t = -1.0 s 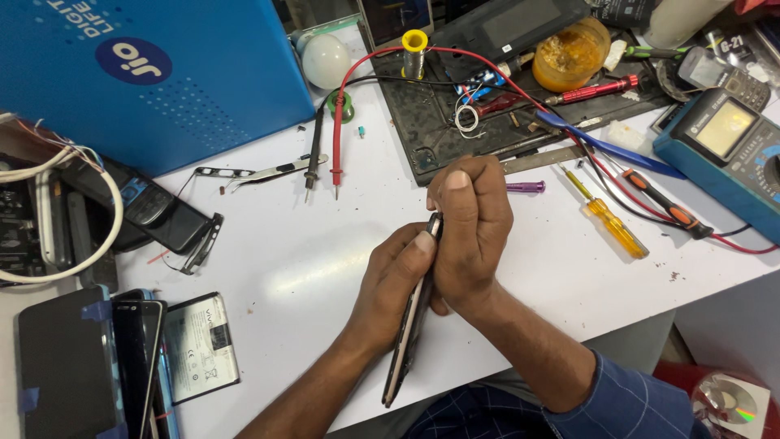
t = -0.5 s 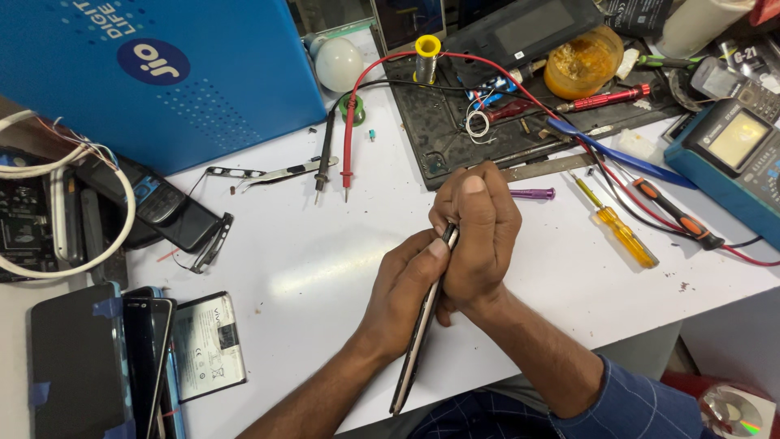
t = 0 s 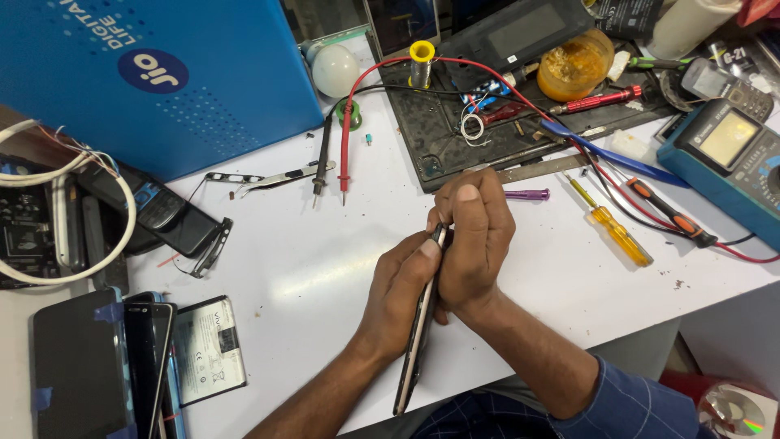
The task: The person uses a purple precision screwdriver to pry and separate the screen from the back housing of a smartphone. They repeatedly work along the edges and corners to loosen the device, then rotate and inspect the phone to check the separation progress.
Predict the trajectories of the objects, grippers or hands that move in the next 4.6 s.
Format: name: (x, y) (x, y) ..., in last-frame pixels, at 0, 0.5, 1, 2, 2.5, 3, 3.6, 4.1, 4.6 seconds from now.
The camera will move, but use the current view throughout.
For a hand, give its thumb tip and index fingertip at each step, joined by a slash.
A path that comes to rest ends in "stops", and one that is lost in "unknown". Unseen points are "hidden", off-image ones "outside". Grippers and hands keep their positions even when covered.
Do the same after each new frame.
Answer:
black smartphone with pale metallic rim: (420, 320) (419, 321) (421, 317) (413, 317) (413, 314) (413, 314) (395, 282) (385, 260) (386, 265)
left hand: (427, 244)/(455, 267) (425, 245)/(456, 270) (421, 241)/(455, 267) (413, 236)/(450, 270) (416, 235)/(455, 266) (407, 231)/(457, 266) (360, 208)/(407, 216) (357, 196)/(368, 196) (362, 196)/(372, 198)
right hand: (471, 191)/(454, 211) (460, 188)/(450, 216) (468, 182)/(453, 210) (469, 186)/(455, 220) (461, 179)/(449, 211) (450, 179)/(446, 216) (432, 209)/(432, 205) (402, 299)/(412, 266) (403, 298)/(404, 260)

